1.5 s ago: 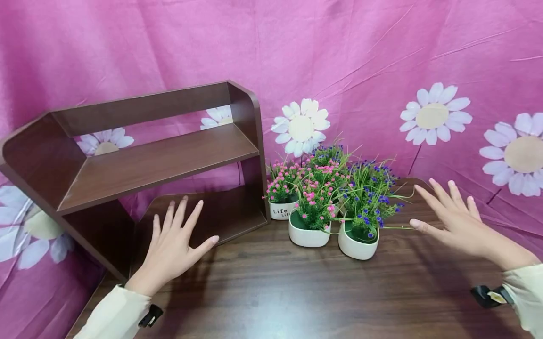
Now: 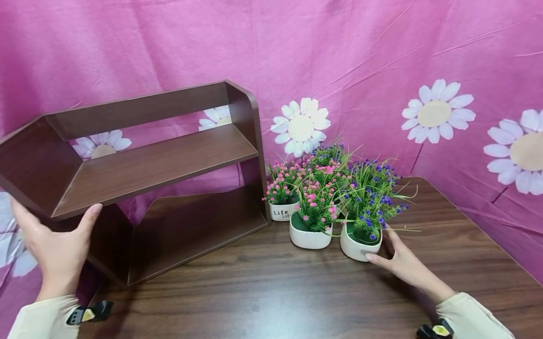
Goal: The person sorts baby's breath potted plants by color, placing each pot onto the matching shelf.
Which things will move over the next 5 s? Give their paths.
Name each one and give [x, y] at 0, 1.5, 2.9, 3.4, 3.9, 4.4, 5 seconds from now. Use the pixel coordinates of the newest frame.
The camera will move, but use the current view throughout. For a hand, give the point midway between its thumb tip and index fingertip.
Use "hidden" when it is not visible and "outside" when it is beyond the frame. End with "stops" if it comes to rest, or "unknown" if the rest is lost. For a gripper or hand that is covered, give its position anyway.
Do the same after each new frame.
purple baby's breath in white pot: [365, 218] [369, 215] [372, 187] [330, 175] [269, 162] [226, 133] [189, 127]
right hand: [383, 240] [376, 236] [379, 207] [339, 193] [283, 182] [244, 147] [210, 137]

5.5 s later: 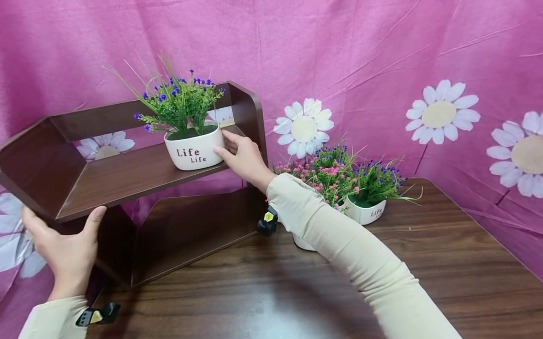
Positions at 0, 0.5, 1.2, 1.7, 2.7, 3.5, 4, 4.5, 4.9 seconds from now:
purple baby's breath in white pot: [188, 124] [176, 126] [139, 133] stops
right hand: [221, 136] [209, 143] [177, 160] [181, 161] [266, 178] [384, 211] [395, 219] [382, 209] [376, 204]

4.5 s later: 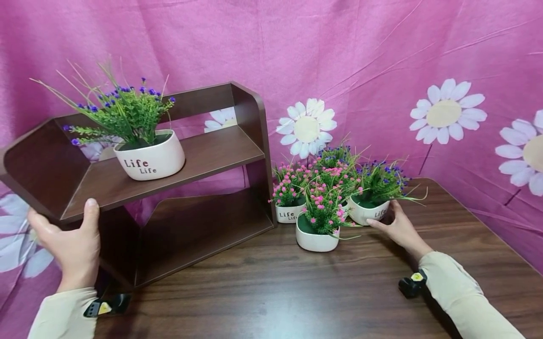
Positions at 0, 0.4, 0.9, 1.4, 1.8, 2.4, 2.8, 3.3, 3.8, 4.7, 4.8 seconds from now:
purple baby's breath in white pot: [373, 193] [372, 193] [373, 193] [376, 194] [383, 185] [383, 162] [360, 146] [298, 135] [232, 126] [215, 121] [213, 120]
right hand: [386, 209] [380, 204] [381, 205] [384, 206] [390, 198] [387, 175] [365, 163] [306, 157] [245, 143] [233, 134] [233, 134]

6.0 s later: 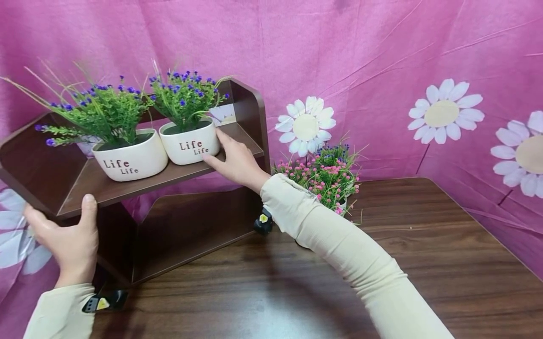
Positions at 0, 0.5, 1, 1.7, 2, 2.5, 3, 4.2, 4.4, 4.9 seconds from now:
purple baby's breath in white pot: [187, 119] [166, 123] [159, 124] stops
pink baby's breath in white pot: [327, 199] [327, 199] [327, 199] [327, 199] [327, 199] [327, 199] [327, 199] [327, 199] [327, 199] [318, 217]
right hand: [211, 141] [198, 153] [195, 157] [205, 157] [219, 159] [260, 164] [320, 181] [349, 232] [341, 235] [331, 232]

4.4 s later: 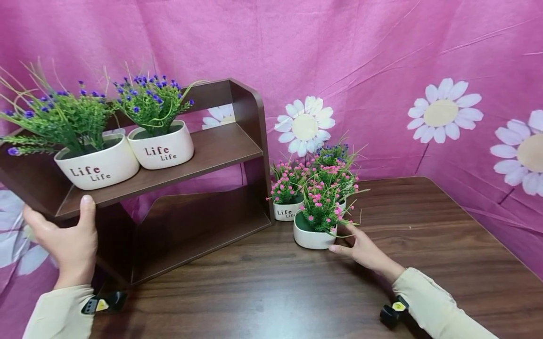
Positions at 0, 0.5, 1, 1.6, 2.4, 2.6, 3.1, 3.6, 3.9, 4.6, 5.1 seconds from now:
pink baby's breath in white pot: [317, 217] [317, 217] [316, 217] [310, 223] [272, 234] [266, 234] [242, 232] [226, 228] [220, 222] [220, 210] [218, 209]
right hand: [341, 235] [331, 231] [335, 226] [326, 233] [287, 241] [280, 240] [259, 240] [243, 233] [236, 227] [236, 217] [233, 220]

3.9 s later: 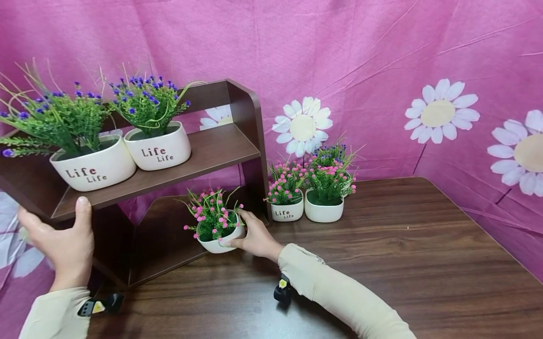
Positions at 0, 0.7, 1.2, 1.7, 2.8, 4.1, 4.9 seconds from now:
pink baby's breath in white pot: [217, 223] [217, 211] [215, 210] [200, 214] [184, 219] stops
right hand: [234, 228] [234, 218] [231, 221] [219, 228] [208, 239] [273, 234] [340, 222]

